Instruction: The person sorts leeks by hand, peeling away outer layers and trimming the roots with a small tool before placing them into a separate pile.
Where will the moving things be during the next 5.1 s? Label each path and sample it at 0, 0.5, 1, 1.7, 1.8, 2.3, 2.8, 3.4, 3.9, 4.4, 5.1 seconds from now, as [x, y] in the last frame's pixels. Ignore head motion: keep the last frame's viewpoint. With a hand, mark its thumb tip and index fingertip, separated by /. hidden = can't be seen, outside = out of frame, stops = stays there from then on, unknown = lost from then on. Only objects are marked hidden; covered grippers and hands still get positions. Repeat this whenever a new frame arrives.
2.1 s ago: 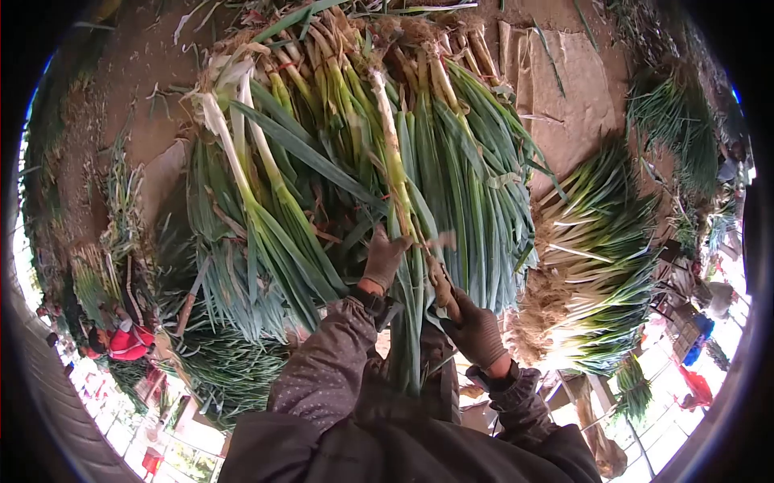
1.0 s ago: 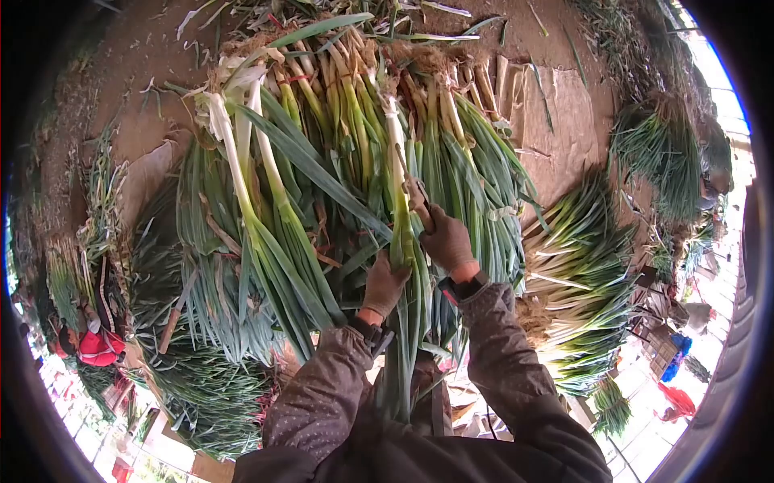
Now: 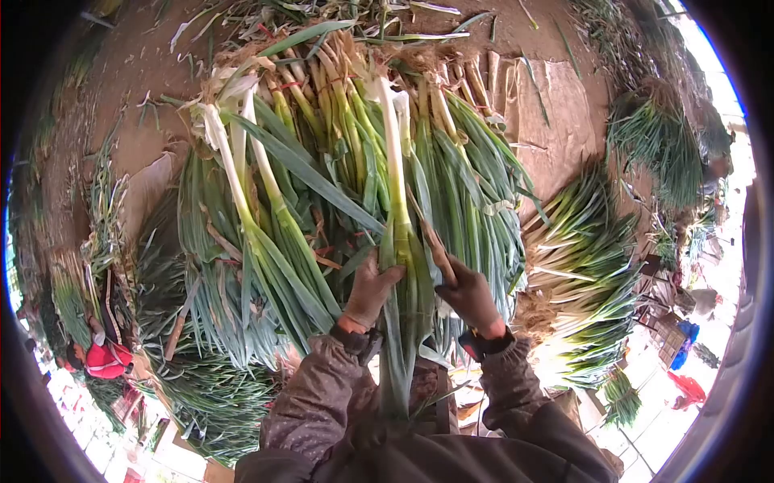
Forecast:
small wooden-handled knife: [432, 239] [482, 233] [506, 258] [444, 288] [427, 299] [407, 289] [376, 224] [358, 164] [394, 258] [430, 256] [457, 282]
leek with thick stalk: [400, 223] [279, 192] stops
leek with slender stalk: hidden [475, 160] [472, 179] [375, 222] [371, 222] [369, 241] [363, 239] [361, 240] [348, 252] [270, 250] [284, 243]
leek with long green leaves: hidden hidden hidden hidden hidden hidden hidden hidden hidden [397, 209] [414, 234]
left hand: [401, 266]/[400, 248] [301, 213]/[279, 197] [470, 218]/[449, 198] [381, 300]/[366, 264] [378, 296]/[357, 268] [390, 294]/[363, 257] [381, 293]/[359, 261] [367, 291]/[353, 271] [355, 302]/[351, 276] [256, 279]/[245, 260] [441, 266]/[415, 259]
right hand: [439, 287]/[441, 255] [477, 278]/[484, 253] [505, 298]/[506, 277] [453, 336]/[458, 299] [442, 343]/[447, 307] [426, 314]/[425, 290] [397, 256]/[395, 229] [370, 189]/[370, 172] [408, 303]/[406, 269] [442, 291]/[444, 260] [477, 303]/[473, 278]

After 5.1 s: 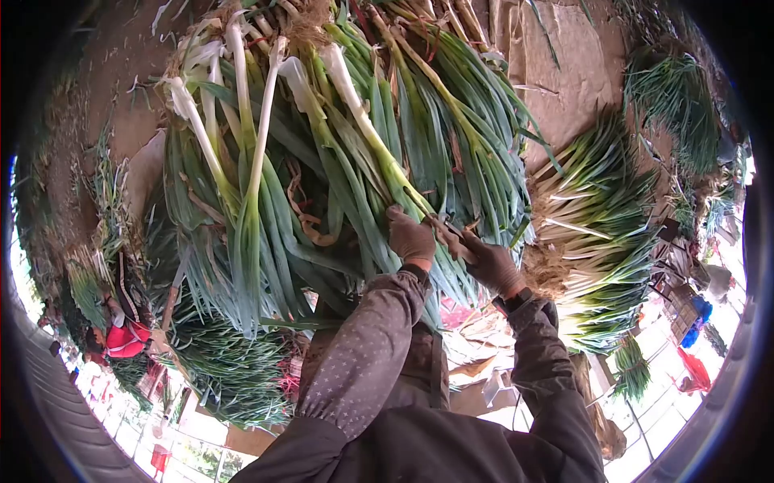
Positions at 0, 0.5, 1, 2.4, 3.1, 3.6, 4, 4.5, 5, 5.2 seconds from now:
small wooden-handled knife: [445, 234] [433, 204] [440, 217] [330, 116] [339, 239] [306, 186] [314, 206] [338, 195] [347, 197] [391, 191]
leek with thick stalk: [248, 139] [248, 139] [248, 139] [248, 139] [248, 139] [248, 139] [248, 139] [248, 139] [251, 189] [199, 210]
leek with slender stalk: [250, 205] [250, 205] [250, 205] [250, 205] [250, 205] [259, 181] [268, 181] [291, 194] [250, 196] [199, 217]
leek with long green leaves: [397, 181] [399, 181] [395, 181] [324, 179] [280, 187] [274, 183] [274, 183] [296, 180] [257, 197] [204, 219]
left hand: [429, 216]/[398, 209] [426, 205]/[391, 205] [424, 217]/[399, 206] [360, 235]/[363, 220] [285, 206]/[303, 206] [291, 220]/[266, 204] [272, 189]/[258, 178] [302, 203]/[284, 191] [265, 186]/[253, 176] [215, 209]/[201, 195]
right hand: [468, 260]/[463, 230] [453, 230]/[450, 199] [465, 245]/[458, 215] [341, 129]/[347, 119] [363, 286]/[360, 247] [327, 230]/[326, 195] [344, 245]/[339, 212] [363, 246]/[363, 210] [373, 249]/[369, 209] [402, 246]/[405, 206]

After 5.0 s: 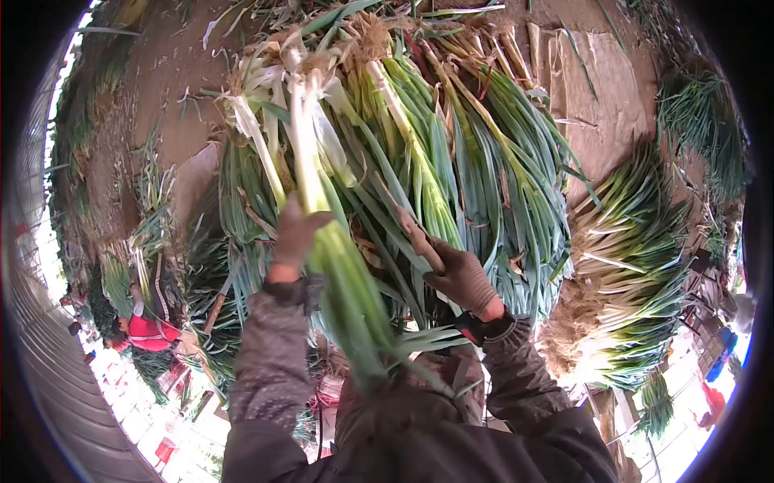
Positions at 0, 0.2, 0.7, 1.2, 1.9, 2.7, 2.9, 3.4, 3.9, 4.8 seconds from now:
small wooden-handled knife: [409, 227] [448, 224] [465, 234] [456, 260] [422, 240] [377, 155] [388, 160] [440, 253] [386, 174] [520, 210]
leek with thick stalk: [317, 211] [264, 225] [300, 225] hidden hidden hidden hidden hidden hidden hidden
leek with slender stalk: [314, 217] [262, 232] [287, 234] [287, 234] [287, 234] [287, 234] [287, 234] [287, 234] [287, 234] hidden
leek with long green leaves: [324, 220] [270, 234] [298, 230] [298, 230] [298, 230] [298, 230] [298, 230] [298, 230] [298, 230] hidden
leek with loose pale skin: [423, 171] [423, 171] [423, 168] [405, 187] [398, 203] [397, 200] [399, 201] [406, 204] [403, 209] [345, 145]
left hand: [333, 211]/[319, 199] [283, 226]/[266, 212] [449, 210]/[422, 177] [433, 232]/[400, 212] [426, 246]/[405, 235] [433, 257]/[407, 241] [430, 254]/[408, 240] [431, 243]/[406, 235] [432, 252]/[408, 237] [483, 182]/[466, 163]
right hand: [430, 275]/[428, 239] [455, 275]/[460, 238] [477, 279]/[479, 245] [474, 298]/[473, 266] [448, 270]/[443, 241] [392, 173]/[393, 161] [408, 186]/[406, 165] [463, 286]/[459, 256] [409, 205]/[408, 177] [519, 266]/[527, 237]

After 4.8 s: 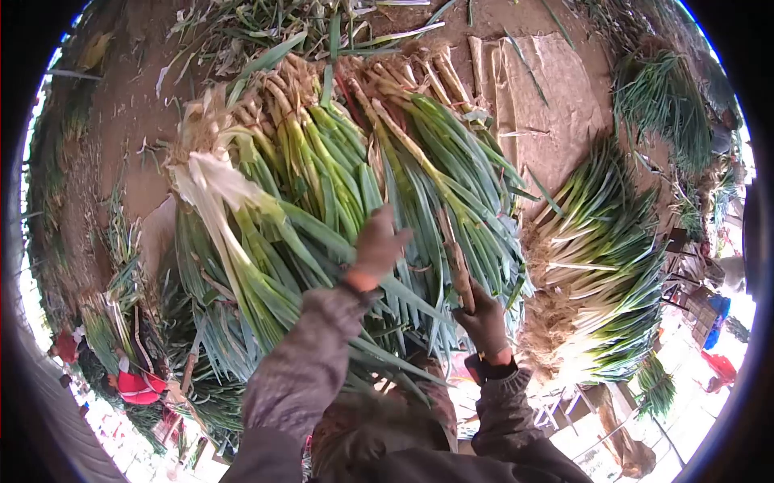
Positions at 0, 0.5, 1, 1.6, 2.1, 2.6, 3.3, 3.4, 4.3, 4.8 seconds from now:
small wooden-handled knife: [455, 254] [484, 279] [388, 320] [396, 343] [379, 304] [352, 248] [412, 318] [409, 343] [372, 283] [352, 224]
thin leek with tan skin: [438, 184] [423, 182] [345, 280] [348, 279] [345, 280] [341, 272] [355, 297] [356, 297] [348, 290] [344, 288]
left hand: [412, 232]/[393, 213] [436, 195]/[418, 187] [347, 295]/[342, 272] [352, 298]/[359, 291] [350, 302]/[358, 296] [350, 307]/[358, 300] [358, 310]/[359, 291] [359, 310]/[361, 291] [356, 311]/[354, 288] [353, 313]/[350, 286]
right hand: [459, 311]/[466, 280] [483, 325]/[490, 293] [410, 358]/[405, 323] [407, 380]/[405, 352] [386, 335]/[383, 312] [357, 281]/[355, 259] [419, 359]/[416, 327] [419, 378]/[416, 347] [387, 313]/[382, 288] [361, 260]/[363, 229]

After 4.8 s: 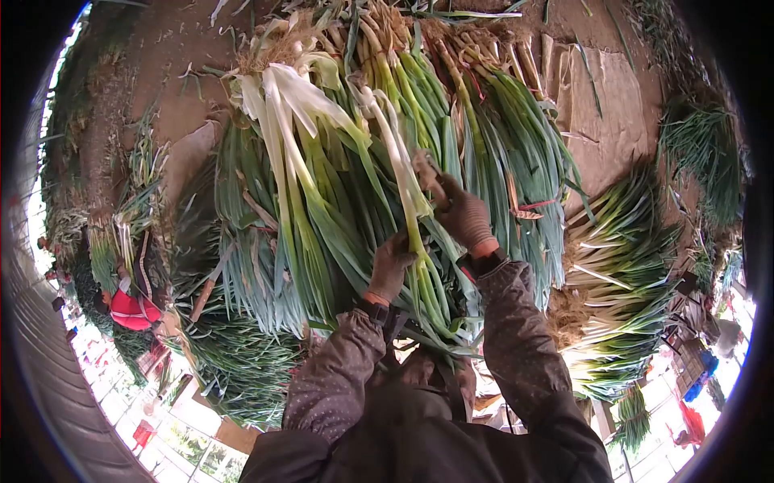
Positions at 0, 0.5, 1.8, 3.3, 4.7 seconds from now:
small wooden-handled knife: [424, 171] [460, 158] [460, 158] hidden [463, 216]
thin leek with tan skin: [412, 229] [442, 200] [481, 125] hidden hidden
left hand: [417, 257]/[417, 229] [423, 235]/[422, 224] [440, 251]/[428, 235] [478, 181]/[451, 166] [398, 204]/[373, 190]
right hand: [437, 205]/[444, 176] [436, 198]/[434, 205] [490, 155]/[496, 147] [491, 221]/[501, 200] [456, 240]/[476, 227]

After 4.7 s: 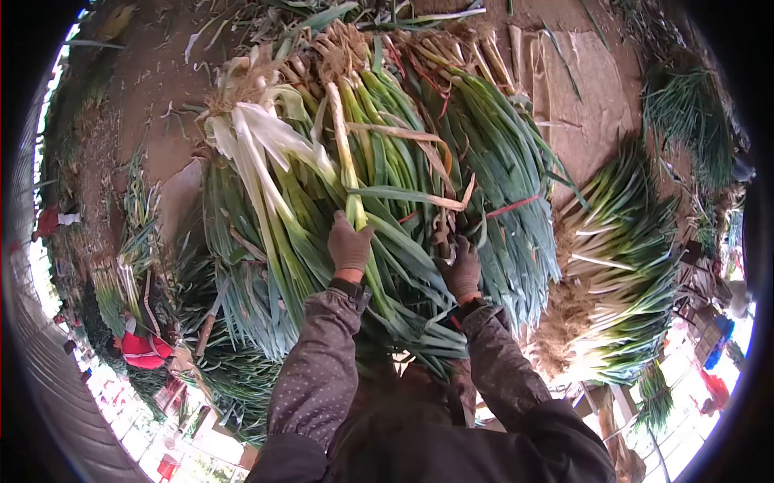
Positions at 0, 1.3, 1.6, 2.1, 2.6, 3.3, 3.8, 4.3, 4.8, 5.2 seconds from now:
small wooden-handled knife: [443, 227] [410, 330] [408, 335] [383, 309] [366, 267] [349, 193] [384, 187] [410, 233] stops
leek with dry brown leaf: [354, 205] [388, 226] [387, 226] [389, 225] [386, 222] [391, 217] [394, 223] [404, 241] [442, 252] [452, 344]
peeled outer leek leaves: hidden hidden hidden hidden hidden hidden hidden hidden [405, 236] [337, 301]
left hand: [374, 225]/[348, 214] [384, 253]/[397, 257] [378, 249]/[396, 256] [379, 246]/[394, 248] [383, 241]/[400, 248] [394, 244]/[393, 250] [383, 245]/[401, 251] [393, 255]/[408, 253] [369, 244]/[347, 215] [339, 269]/[342, 258]
right hand: [439, 252]/[458, 236] [445, 357]/[450, 323] [443, 357]/[447, 325] [428, 322]/[432, 296] [410, 282]/[418, 263] [396, 210]/[403, 192] [419, 203]/[429, 189] [396, 259]/[412, 247] [434, 284]/[438, 267] [472, 375]/[472, 359]

